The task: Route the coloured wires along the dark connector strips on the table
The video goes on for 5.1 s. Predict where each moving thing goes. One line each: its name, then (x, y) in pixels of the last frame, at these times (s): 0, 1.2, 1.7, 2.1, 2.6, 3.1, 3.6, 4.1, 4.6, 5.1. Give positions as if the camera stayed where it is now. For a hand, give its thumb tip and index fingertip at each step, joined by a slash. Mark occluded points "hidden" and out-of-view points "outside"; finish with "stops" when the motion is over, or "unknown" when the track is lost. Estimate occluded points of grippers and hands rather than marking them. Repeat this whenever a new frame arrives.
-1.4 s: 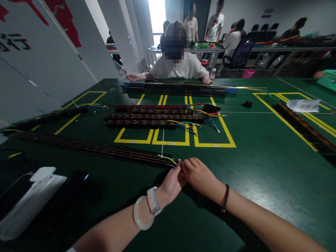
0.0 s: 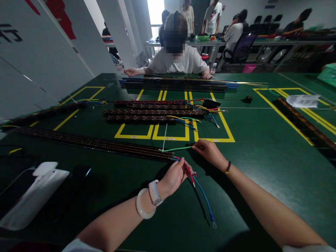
green-yellow wire with ring terminal: (184, 148) (186, 151) (186, 151) (186, 151) (184, 149) (184, 150) (184, 150) (183, 150) (183, 152) (183, 155)
red wire with terminal: (187, 167) (187, 161) (168, 147) (179, 153) (179, 153) (179, 153) (179, 153) (179, 153) (187, 165) (190, 169)
blue wire with ring terminal: (201, 188) (200, 187) (193, 194) (196, 190) (177, 190) (163, 189) (179, 196) (187, 193) stops
left hand: (185, 159)/(187, 163) (183, 161)/(190, 162) (188, 168)/(189, 167) (185, 161)/(188, 164) (186, 164)/(185, 171) (183, 172)/(180, 181) (172, 162)/(179, 168) (185, 155)/(193, 159) (185, 159)/(188, 159) (185, 158)/(189, 159)
right hand: (193, 148)/(195, 149) (196, 168)/(189, 164) (159, 151)/(164, 153) (190, 146)/(184, 144) (189, 153)/(188, 151) (189, 153)/(188, 151) (190, 151)/(188, 150) (190, 151)/(188, 151) (185, 160)/(190, 160) (183, 165)/(185, 168)

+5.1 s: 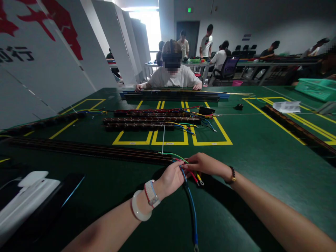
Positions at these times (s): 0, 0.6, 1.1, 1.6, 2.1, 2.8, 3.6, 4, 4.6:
green-yellow wire with ring terminal: (183, 158) (181, 158) (176, 157) (175, 159) (180, 166) (182, 166) (177, 160) stops
blue wire with ring terminal: (190, 195) (205, 192) (230, 212) (216, 199) (204, 188) (207, 183) (213, 196) (211, 201) (213, 205)
left hand: (185, 160)/(189, 161) (186, 158)/(195, 165) (185, 159)/(191, 162) (185, 161)/(187, 164) (187, 160)/(196, 159) (187, 160)/(191, 165) (186, 163)/(190, 165) unknown
right hand: (184, 167)/(186, 172) (182, 169)/(184, 176) (191, 169)/(187, 166) (187, 173)/(183, 165) (187, 164)/(192, 180) (186, 169)/(185, 178) (186, 173)/(187, 174) (185, 183)/(183, 182) (188, 182)/(184, 182)

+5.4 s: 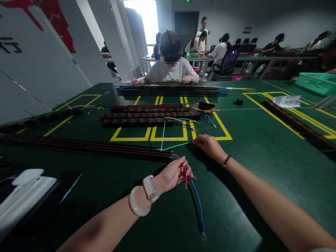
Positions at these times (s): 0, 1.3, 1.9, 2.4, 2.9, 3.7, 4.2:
red wire with terminal: (184, 167) (184, 151) (180, 149) (183, 149) (183, 149) (185, 150) (189, 158)
blue wire with ring terminal: (196, 191) (196, 190) (192, 191) (191, 190) (163, 184) (185, 191) (193, 189)
left hand: (186, 157)/(185, 166) (182, 159)/(188, 162) (185, 158)/(188, 164) (186, 161)/(188, 165) (181, 168)/(179, 176) (186, 165)/(184, 173) (186, 167)/(190, 170)
right hand: (195, 142)/(194, 142) (189, 146)/(189, 145) (185, 138)/(180, 141) (190, 152)/(188, 148) (191, 151)/(188, 148) (190, 139)/(179, 145) (184, 160)/(180, 145)

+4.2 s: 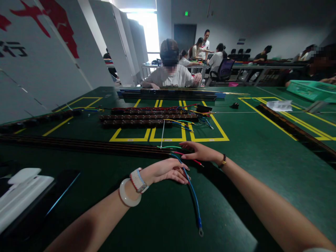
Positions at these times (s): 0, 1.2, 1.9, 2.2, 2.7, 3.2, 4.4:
green-yellow wire with ring terminal: (178, 147) (174, 154) (174, 154) (173, 154) (180, 144) (179, 147) (179, 147)
red wire with terminal: (188, 157) hidden (183, 160) (182, 163) (181, 166) (182, 165) (170, 146)
blue wire with ring terminal: (192, 187) (173, 157) (220, 203) (213, 197) (190, 190) (192, 189) (187, 189)
right hand: (183, 158)/(179, 145) (181, 168)/(180, 164) (182, 173)/(186, 167) (185, 172)/(187, 169) (190, 143)/(191, 144) (188, 148)/(186, 142) (168, 145)/(169, 147)

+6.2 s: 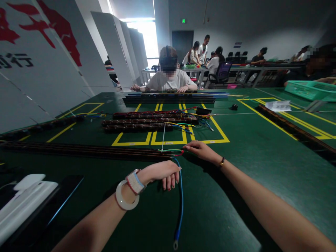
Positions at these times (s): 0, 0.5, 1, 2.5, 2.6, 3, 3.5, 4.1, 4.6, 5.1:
green-yellow wire with ring terminal: (180, 150) (177, 150) (182, 156) (175, 156) (175, 157) (176, 158) (176, 157) (182, 146) (182, 151) (182, 151)
red wire with terminal: (182, 153) (187, 158) (191, 165) hidden hidden (187, 170) (186, 169) (184, 168) (184, 167) (184, 161)
blue wire with ring terminal: (182, 194) (191, 192) (202, 180) (213, 181) (213, 184) (208, 186) (217, 204) (196, 192) (194, 191) (200, 187)
left hand: (182, 168)/(179, 182) (189, 171)/(185, 181) (189, 174)/(194, 173) (183, 159)/(190, 161) (183, 159)/(189, 162) (182, 160)/(186, 163) unknown
right hand: (186, 148)/(183, 149) (179, 157)/(184, 158) (182, 162)/(188, 165) (185, 170)/(182, 159) (185, 171)/(182, 159) (191, 169)/(190, 171) (187, 178)/(185, 181) (192, 144)/(192, 143) (189, 149)/(187, 145) (190, 167)/(185, 170)

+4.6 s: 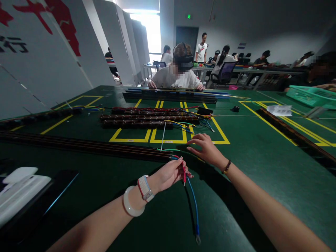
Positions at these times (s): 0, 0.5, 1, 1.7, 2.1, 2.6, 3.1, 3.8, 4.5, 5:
green-yellow wire with ring terminal: (182, 150) (182, 150) (182, 150) (182, 150) (183, 149) (182, 149) (182, 148) (180, 149) (176, 153) (175, 155)
red wire with terminal: (183, 167) (183, 161) (180, 145) (181, 151) (181, 151) (181, 151) (181, 151) (188, 159) hidden hidden
blue wire with ring terminal: (193, 192) (199, 189) (185, 191) (192, 187) (180, 191) (161, 188) (181, 192) (197, 181) (175, 157) (220, 205)
left hand: (183, 159)/(185, 165) (182, 159)/(189, 163) (184, 159)/(185, 167) (184, 158)/(187, 167) (186, 161)/(183, 172) (182, 167)/(174, 178) (182, 161)/(179, 174) (187, 166)/(190, 168) (182, 156)/(187, 158) (182, 160)/(185, 161)
right hand: (189, 149)/(187, 145) (189, 167)/(184, 171) (175, 145)/(180, 150) (192, 145)/(190, 146) (189, 155)/(185, 152) (189, 153)/(186, 151) (189, 150)/(186, 149) (184, 158)/(181, 147) (184, 162)/(186, 163) (185, 167)/(184, 165)

